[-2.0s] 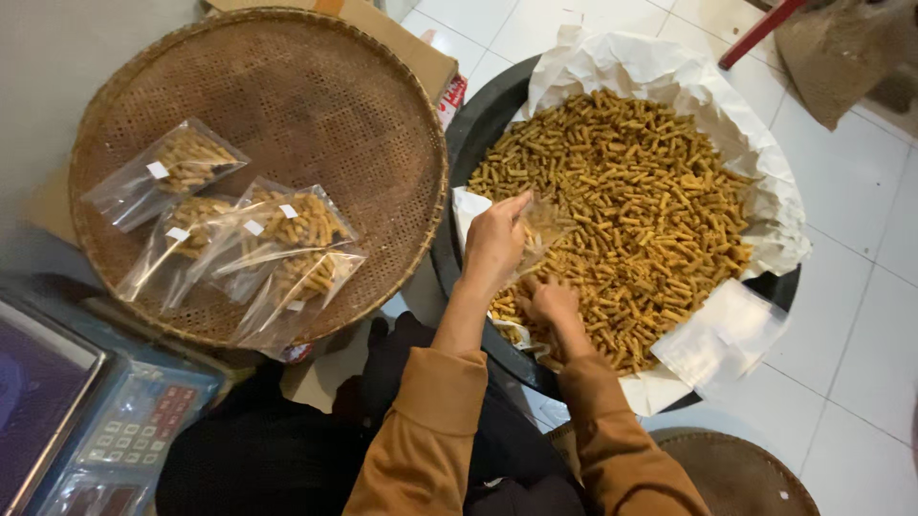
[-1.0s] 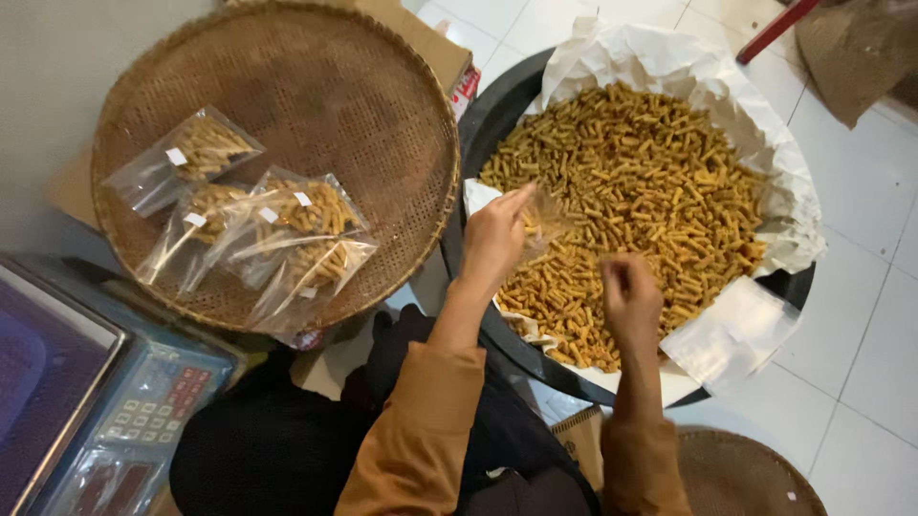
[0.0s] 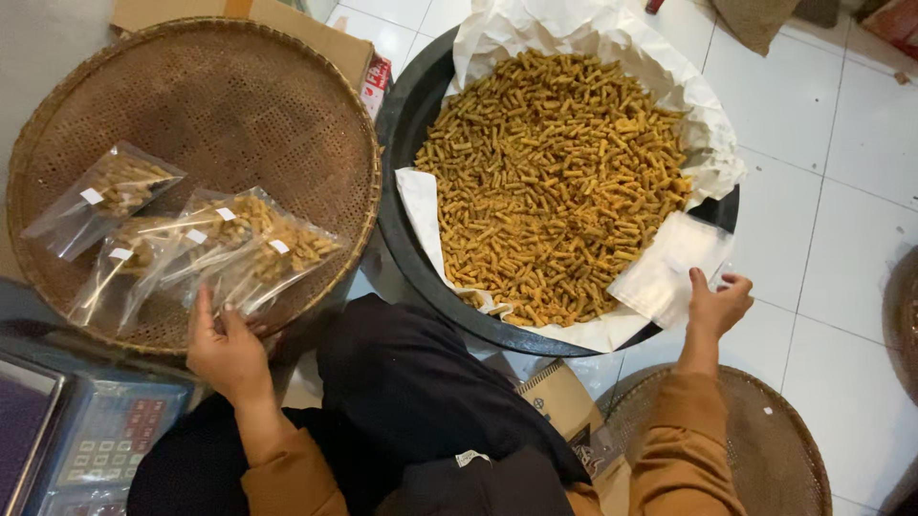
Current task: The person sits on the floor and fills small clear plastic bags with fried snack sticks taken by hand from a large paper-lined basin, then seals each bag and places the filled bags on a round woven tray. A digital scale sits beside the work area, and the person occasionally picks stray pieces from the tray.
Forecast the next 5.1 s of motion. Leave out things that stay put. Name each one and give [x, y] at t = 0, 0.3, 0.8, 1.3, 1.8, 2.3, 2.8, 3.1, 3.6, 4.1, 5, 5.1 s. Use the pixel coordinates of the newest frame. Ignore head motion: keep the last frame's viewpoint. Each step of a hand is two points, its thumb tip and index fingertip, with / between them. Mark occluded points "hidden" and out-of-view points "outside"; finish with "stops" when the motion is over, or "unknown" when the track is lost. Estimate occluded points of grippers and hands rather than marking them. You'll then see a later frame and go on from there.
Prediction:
clear plastic bag of snack sticks: [278, 262] [275, 266] [304, 240] stops
clear plastic bag with white label: hidden hidden [682, 264] [623, 219] [511, 257] [528, 269] [511, 234] [515, 227] [516, 232] [517, 236] [497, 194] [493, 189]
left hand: [229, 308]/[205, 286] [211, 308]/[190, 280] [165, 318]/[152, 303] [523, 222]/[516, 192] [478, 210]/[463, 183] [502, 244]/[501, 241] [515, 235]/[493, 234] [524, 233]/[513, 234] [505, 255]/[504, 236] [508, 244]/[510, 239] [480, 207]/[480, 203] [475, 204]/[477, 190]
right hand: [692, 266]/[729, 274] [685, 258]/[722, 267] [707, 268]/[730, 272] [651, 224]/[662, 229] [539, 244]/[541, 245] [548, 245]/[551, 240] [519, 222]/[527, 219] [534, 220]/[541, 215] [516, 226]/[527, 218] [513, 286]/[508, 253] [498, 231]/[491, 196] [550, 184]/[550, 168]

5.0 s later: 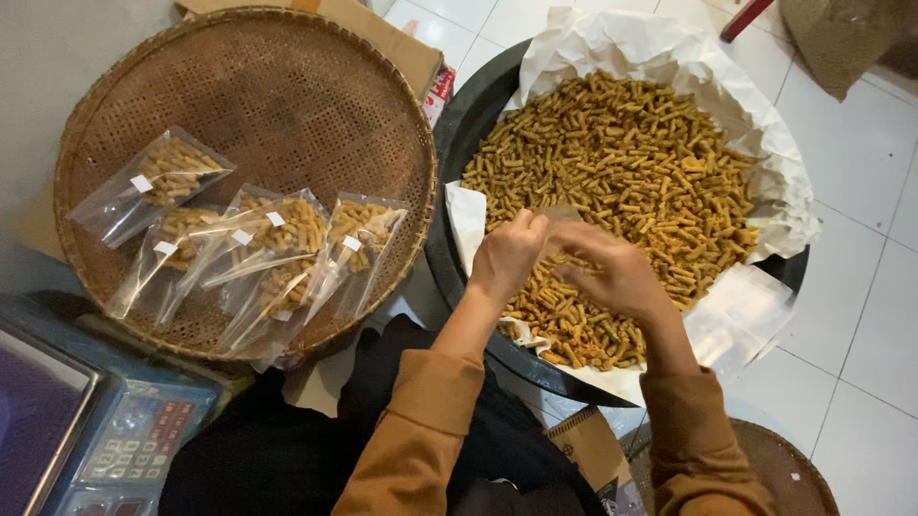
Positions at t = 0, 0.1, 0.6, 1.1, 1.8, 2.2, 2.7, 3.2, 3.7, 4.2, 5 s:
clear plastic bag with white label: [556, 229] [551, 221] [485, 194] [505, 202] [487, 185] [514, 185] [525, 196] [550, 216] [543, 236] [558, 244] [562, 239]
handful of fried snack sticks: hidden hidden hidden hidden hidden hidden hidden hidden hidden [617, 249] [578, 238]
left hand: [533, 236]/[534, 233] [529, 234]/[534, 220] [482, 209]/[485, 193] [496, 208]/[500, 190] [474, 202]/[476, 182] [502, 209]/[507, 181] [508, 208]/[515, 184] [537, 217]/[543, 195] [521, 247]/[534, 220] [539, 268]/[545, 258] [538, 245]/[550, 225]
right hand: [555, 272]/[553, 235] [620, 231]/[621, 213] [602, 185]/[631, 165] [550, 221]/[569, 199] [518, 171]/[536, 135] [528, 158]/[540, 134] [483, 215]/[490, 216] [495, 266]/[505, 239] [506, 257]/[507, 248] [654, 236]/[634, 220] [610, 239]/[596, 219]

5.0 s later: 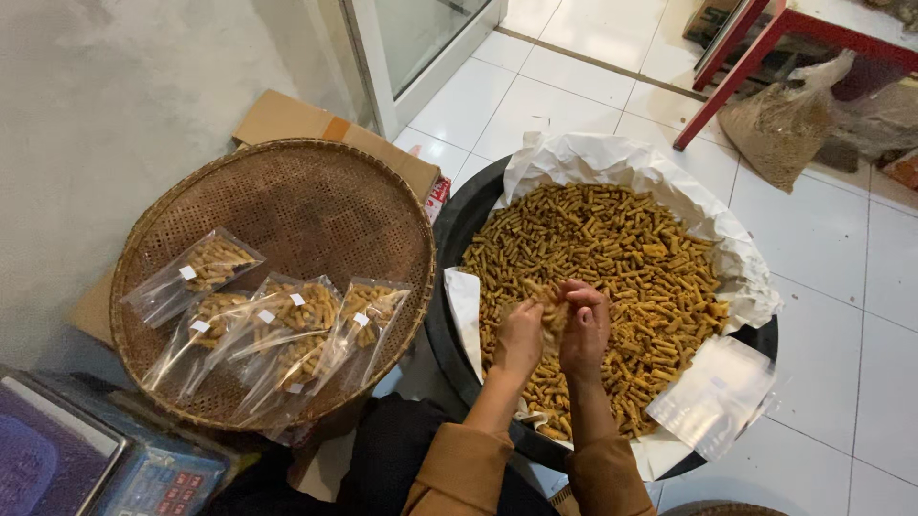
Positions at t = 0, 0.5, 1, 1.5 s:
clear plastic bag with white label: [552, 315] [547, 314] [535, 303] [522, 299]
handful of fried snack sticks: [561, 310] [541, 318] [528, 303] [516, 299]
left hand: [531, 322]/[540, 303] [526, 313]/[530, 289] [516, 306]/[515, 275] [500, 292]/[501, 262]
right hand: [588, 310]/[575, 293] [581, 282]/[589, 267] [486, 347]/[507, 324] [514, 368]/[518, 361]

